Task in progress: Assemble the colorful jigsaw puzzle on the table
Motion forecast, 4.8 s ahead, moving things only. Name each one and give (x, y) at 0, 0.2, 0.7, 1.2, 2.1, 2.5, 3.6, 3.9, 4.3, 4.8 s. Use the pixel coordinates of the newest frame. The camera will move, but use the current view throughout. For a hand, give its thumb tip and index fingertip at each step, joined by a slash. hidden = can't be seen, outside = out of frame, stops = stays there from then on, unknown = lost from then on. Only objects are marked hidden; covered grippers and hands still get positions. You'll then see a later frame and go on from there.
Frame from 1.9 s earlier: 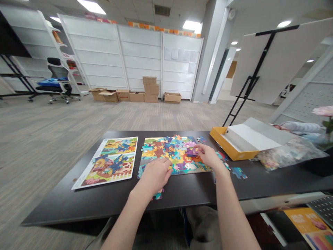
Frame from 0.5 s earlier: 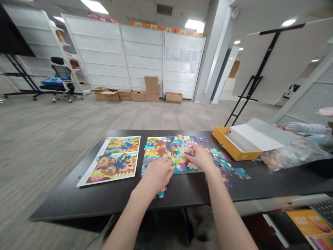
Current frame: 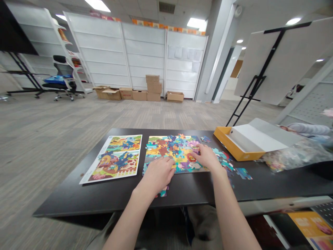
purple puzzle piece: (195, 150) (195, 150) (200, 151) (202, 146) (202, 149) (202, 148) (200, 149) (201, 149) stops
left hand: (173, 167)/(173, 167) (173, 168)/(173, 168) (174, 168)/(173, 169) (174, 169)/(174, 168) (175, 169)/(174, 169) (175, 170)/(174, 170) (174, 170)/(173, 169) (170, 168)/(169, 168) (146, 159)/(146, 159) (157, 196)/(160, 185)
right hand: (192, 152)/(196, 148) (193, 154)/(194, 147) (196, 155)/(199, 148) (199, 152)/(202, 147) (197, 149)/(200, 148) (197, 150)/(199, 148) (198, 150)/(197, 149) (199, 149)/(198, 148) (199, 150)/(199, 148) (198, 148)/(201, 144)

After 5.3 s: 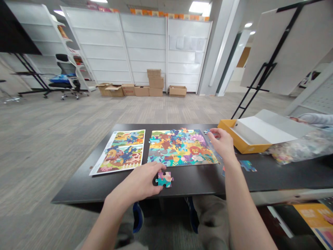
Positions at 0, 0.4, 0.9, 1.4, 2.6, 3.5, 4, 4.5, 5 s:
teal and pink puzzle piece: (164, 179) (178, 163) (186, 160) (180, 152) (190, 148) (188, 148) (189, 147) (195, 144) (198, 141)
left hand: (160, 185)/(166, 172) (173, 170)/(178, 155) (180, 167)/(184, 154) (175, 158)/(178, 150) (187, 152)/(191, 149) (184, 151)/(188, 149) (187, 152)/(189, 149) (191, 149)/(194, 147) (192, 147)/(194, 142)
right hand: (209, 133)/(209, 132) (186, 154)/(186, 156) (189, 157)/(188, 158) (217, 132)/(215, 133) (210, 135)/(208, 137) (207, 135)/(205, 137) (204, 140)/(204, 142) (211, 147)/(207, 148) (209, 147)/(204, 148)

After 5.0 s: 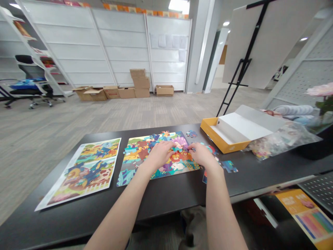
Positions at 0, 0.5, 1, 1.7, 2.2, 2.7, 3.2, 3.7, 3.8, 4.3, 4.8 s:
teal and white puzzle piece: hidden hidden hidden hidden hidden hidden hidden (211, 159) (211, 159) (211, 157) (184, 168)
left hand: (173, 153)/(176, 147) (173, 152)/(176, 149) (179, 151)/(180, 148) (178, 150)/(181, 147) (180, 150)/(180, 148) (179, 150)/(181, 148) (179, 150)/(180, 148) (179, 148)/(181, 146) (175, 153)/(178, 151) (160, 165)/(164, 163) (174, 173)/(176, 163)
right hand: (191, 151)/(187, 152) (190, 150)/(187, 150) (189, 150)/(185, 149) (190, 150)/(186, 151) (190, 150)/(186, 151) (191, 150)/(188, 152) (191, 150)/(188, 148) (212, 151)/(210, 150) (210, 158)/(210, 154) (212, 163)/(215, 155) (187, 167)/(190, 166)

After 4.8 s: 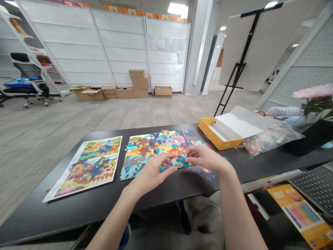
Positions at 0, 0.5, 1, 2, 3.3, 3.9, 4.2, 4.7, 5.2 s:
teal and white puzzle piece: (183, 160) (167, 168) (171, 181) stops
teal patterned puzzle piece: hidden hidden (201, 154) (198, 150) (214, 152) (218, 158) stops
left hand: (174, 166)/(175, 157) (164, 164)/(165, 162) (172, 173)/(174, 173) (173, 176)/(173, 176) (173, 176)/(173, 177) (173, 176)/(173, 177) (165, 163)/(166, 164) (143, 155)/(141, 153) (142, 155)/(138, 152)
right hand: (185, 161)/(188, 160) (165, 170)/(169, 168) (204, 151)/(207, 150) (199, 156)/(201, 152) (219, 148)/(219, 150) (222, 150)/(223, 151) (203, 146)/(203, 148) (184, 146)/(184, 148) (175, 146)/(176, 149)

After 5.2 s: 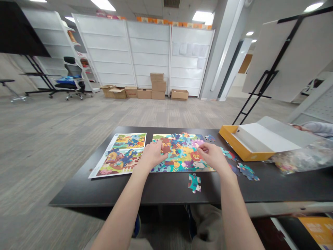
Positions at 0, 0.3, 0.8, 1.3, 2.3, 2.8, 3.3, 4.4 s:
dark blue puzzle piece: (134, 142) (134, 142) (134, 142) (133, 141) (183, 151) (182, 153) (186, 152) (192, 136)
left hand: (166, 153)/(162, 150) (162, 153)/(158, 149) (132, 143)/(127, 140) (135, 143)/(128, 138) (181, 152)/(179, 148) (180, 157)/(180, 150) (182, 158)/(185, 151) (192, 139)/(193, 137)
right hand: (198, 149)/(199, 152) (197, 149)/(197, 152) (200, 148)/(201, 151) (207, 147)/(206, 150) (189, 150)/(188, 148) (186, 152)/(187, 149) (190, 152)/(189, 147) (196, 152)/(196, 149)

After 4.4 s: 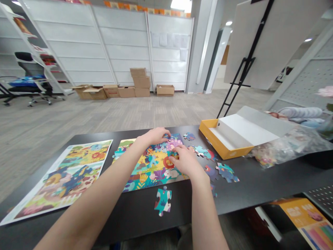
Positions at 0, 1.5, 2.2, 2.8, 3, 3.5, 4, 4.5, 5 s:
orange puzzle piece: hidden hidden (154, 135) (144, 135) (110, 146) (84, 169) (78, 167) (79, 169) (79, 179)
blue and green puzzle piece: hidden hidden hidden hidden hidden hidden (161, 151) (154, 146) (136, 171)
left hand: (168, 140)/(170, 138) (171, 140)/(172, 138) (154, 139)/(155, 134) (140, 136)/(140, 133) (104, 149)/(104, 146) (74, 173)/(82, 167) (70, 168)/(79, 164) (74, 171)/(82, 168) (129, 178)/(132, 170)
right hand: (170, 157)/(171, 152) (171, 157)/(173, 153) (173, 155)/(174, 151) (173, 151)/(174, 150) (172, 149)/(173, 149) (163, 152)/(157, 150) (158, 153)/(161, 152) (157, 148)/(156, 139) (140, 171)/(141, 156)

